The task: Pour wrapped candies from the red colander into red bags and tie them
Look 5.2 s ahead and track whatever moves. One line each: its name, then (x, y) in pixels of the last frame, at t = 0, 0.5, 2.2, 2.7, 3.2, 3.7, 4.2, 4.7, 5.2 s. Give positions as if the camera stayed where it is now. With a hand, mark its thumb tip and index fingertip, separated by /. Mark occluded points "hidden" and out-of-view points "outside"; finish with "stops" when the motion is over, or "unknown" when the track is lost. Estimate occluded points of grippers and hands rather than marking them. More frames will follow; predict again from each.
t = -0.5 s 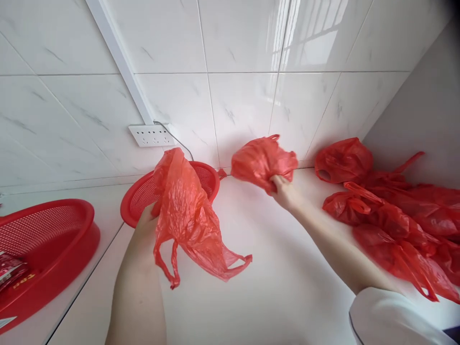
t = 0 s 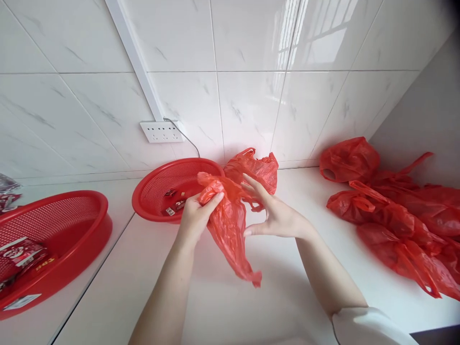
red plastic bag: (229, 218) (222, 201) (229, 253) (230, 261) stops
round red colander: (176, 190) (176, 190) (176, 190) (176, 190) (176, 190) (175, 184) (213, 177) (203, 174) (204, 174)
red and white patterned candy packet: (180, 204) (180, 204) (180, 204) (180, 204) (180, 204) (192, 198) (223, 200) (215, 198) (218, 197)
small red and white candy: (170, 211) (170, 211) (170, 211) (170, 211) (170, 211) (163, 199) (211, 215) (204, 213) (207, 212)
small dark wrapped candy: (170, 193) (170, 193) (170, 193) (170, 193) (170, 193) (160, 173) (214, 211) (215, 217) (217, 218)
small red and gold candy: (183, 194) (183, 194) (183, 194) (183, 194) (183, 194) (179, 182) (222, 213) (232, 227) hidden
left hand: (224, 194)/(221, 197) (194, 196)/(189, 196) (198, 252)/(207, 252) (200, 275)/(226, 242) (169, 212)/(192, 223) (175, 220)/(178, 212) (207, 230)/(211, 225) (204, 228)/(205, 219) (207, 228)/(209, 217)
right hand: (243, 230)/(241, 176) (282, 181)/(279, 180) unknown

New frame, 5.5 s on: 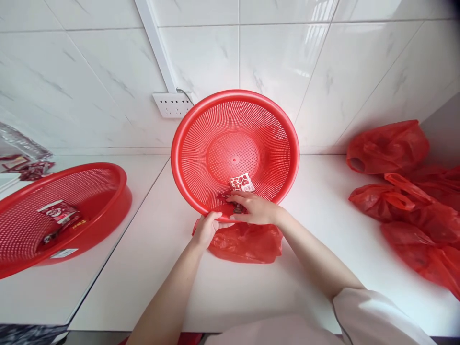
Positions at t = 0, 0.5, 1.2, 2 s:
round red colander: (235, 156) (219, 150) (224, 150) (240, 151)
red and white patterned candy packet: (241, 183) (230, 180) (230, 181) (241, 191)
small dark wrapped candy: (238, 206) (238, 221) (239, 245) (239, 245)
left hand: (223, 212)/(227, 206) (216, 207)/(217, 199) (214, 207)/(218, 198) (221, 212)/(226, 204)
right hand: (231, 219)/(225, 201) (241, 217)/(236, 211) (236, 213)/(225, 212) (234, 205)/(231, 187)

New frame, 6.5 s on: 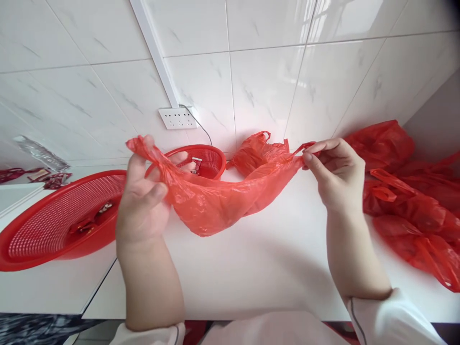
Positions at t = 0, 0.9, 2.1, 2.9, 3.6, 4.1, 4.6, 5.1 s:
red plastic bag: (223, 199) (243, 224) (242, 215) (258, 198) (260, 222) (267, 219) (317, 212) (412, 200)
left hand: (167, 182)/(157, 145) (243, 188)/(251, 207) (227, 190)/(236, 187) (203, 188)/(191, 208) (224, 197)/(222, 199) (220, 197)/(219, 199) (211, 197)/(210, 195) (212, 197)/(212, 196)
right hand: (305, 156)/(306, 156) (254, 197)/(242, 183) (239, 185)/(230, 181) (331, 133)/(306, 151) (256, 217)/(252, 196) (271, 217)/(263, 214) unknown

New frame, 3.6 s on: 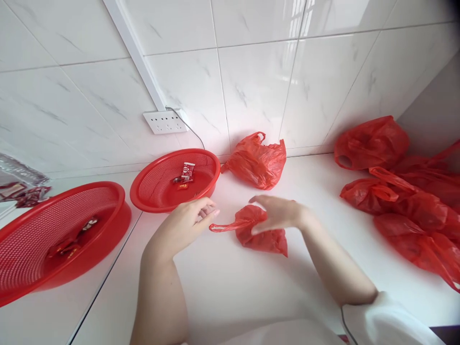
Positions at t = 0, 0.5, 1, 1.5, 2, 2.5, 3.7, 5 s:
red plastic bag: (260, 233) (268, 231) (330, 225) (434, 216) stops
red bag stuffed with spare bags: (257, 162) (257, 162) (257, 162) (257, 162) (255, 173) (252, 182) (256, 173) (252, 169)
red plastic bag: hidden hidden hidden hidden hidden hidden (224, 176) (242, 198)
left hand: (220, 211)/(218, 211) (216, 211)/(215, 211) (205, 211)/(205, 207) (206, 212)/(207, 209) (212, 213)/(210, 213) (241, 211)/(243, 198) (215, 184)/(218, 181) (230, 193)/(230, 199)
right hand: (256, 228)/(251, 204) (272, 226)/(263, 224) unknown

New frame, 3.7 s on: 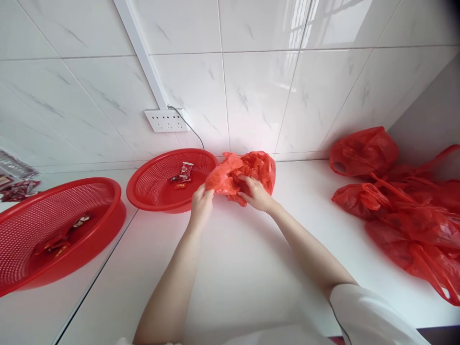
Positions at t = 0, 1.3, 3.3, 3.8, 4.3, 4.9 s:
red plastic bag: (224, 176) hidden (243, 229) (235, 224) (235, 254) (233, 247)
left hand: (215, 184)/(218, 181) (231, 192)/(230, 198) (210, 239)/(211, 239) (221, 239)/(213, 242) (210, 258)/(211, 257) (212, 259)/(212, 251)

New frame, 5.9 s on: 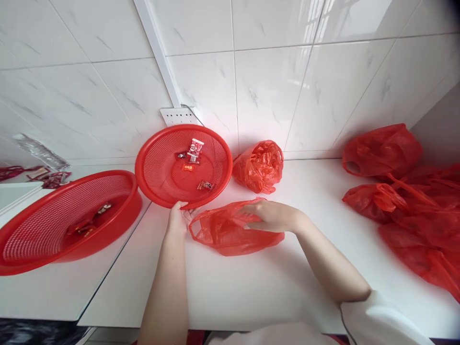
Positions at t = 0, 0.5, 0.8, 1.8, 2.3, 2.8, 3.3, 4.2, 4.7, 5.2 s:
round red colander: (186, 160) (186, 142) (217, 143) (241, 158) (228, 152) (233, 156) (233, 156) (224, 154) (235, 152) (222, 158)
red candy packet with white ends: (211, 170) (228, 175) (238, 186) (247, 192) (244, 188) (244, 196) (249, 228) stops
small orange-red candy: hidden hidden hidden hidden (227, 195) (229, 200) (229, 199) (251, 210) hidden hidden
small round dark candy: (204, 178) (222, 183) hidden hidden hidden (239, 189) (241, 190) (239, 190) (245, 191) (252, 208)
brown and silver wrapped candy: hidden (204, 192) (218, 195) (232, 208) (254, 207) (256, 220) (256, 220) hidden hidden hidden
right hand: (249, 226)/(239, 217) (251, 205)/(242, 203) (243, 205)/(237, 185) (236, 216)/(230, 207) (244, 209)/(244, 211) (248, 201)/(245, 197) (246, 198)/(246, 199) (261, 215)/(249, 204) (253, 200)/(249, 190) (251, 217)/(254, 215)

